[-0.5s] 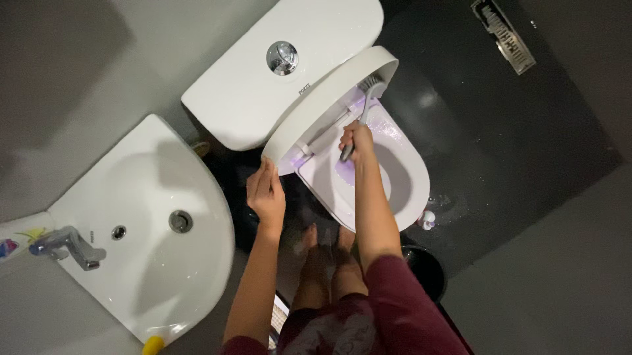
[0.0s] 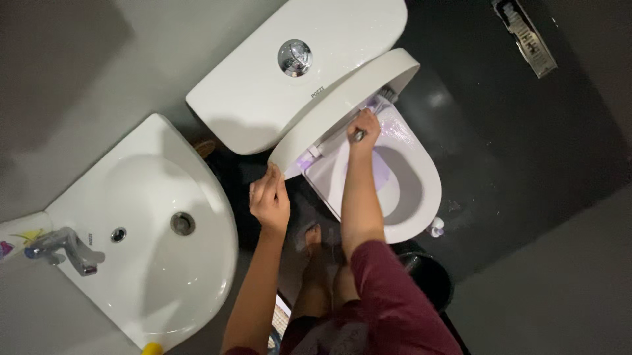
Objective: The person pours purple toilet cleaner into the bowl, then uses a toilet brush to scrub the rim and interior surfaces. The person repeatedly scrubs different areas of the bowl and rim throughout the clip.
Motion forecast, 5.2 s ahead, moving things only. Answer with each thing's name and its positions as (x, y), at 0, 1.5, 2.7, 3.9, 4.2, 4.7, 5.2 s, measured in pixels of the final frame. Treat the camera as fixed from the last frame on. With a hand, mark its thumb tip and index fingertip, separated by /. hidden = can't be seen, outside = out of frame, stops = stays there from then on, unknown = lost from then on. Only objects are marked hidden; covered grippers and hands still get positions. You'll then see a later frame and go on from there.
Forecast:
grey toilet brush: (372, 111) (331, 196) (338, 196) (326, 211) (307, 208) (295, 205) (293, 202)
left hand: (281, 174)/(277, 167) (279, 197)/(276, 190) (264, 204)/(267, 195) (265, 201)/(268, 190) (266, 199)/(270, 187) stops
right hand: (370, 108)/(374, 119) (322, 211)/(324, 201) (334, 208)/(339, 201) (319, 214)/(329, 210) (304, 217)/(314, 215) (291, 220)/(300, 221) (289, 218)/(298, 219)

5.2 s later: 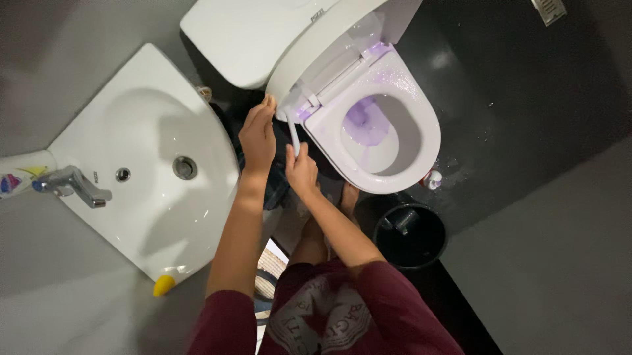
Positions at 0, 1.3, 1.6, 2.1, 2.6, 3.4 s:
grey toilet brush: (293, 133) (325, 133) (313, 140) (335, 124) (344, 103) (364, 86)
right hand: (288, 149)/(297, 152) (332, 141)/(335, 142) (317, 148)/(325, 150) (333, 143)/(335, 127) (338, 129)/(340, 113) (358, 102)/(363, 92)

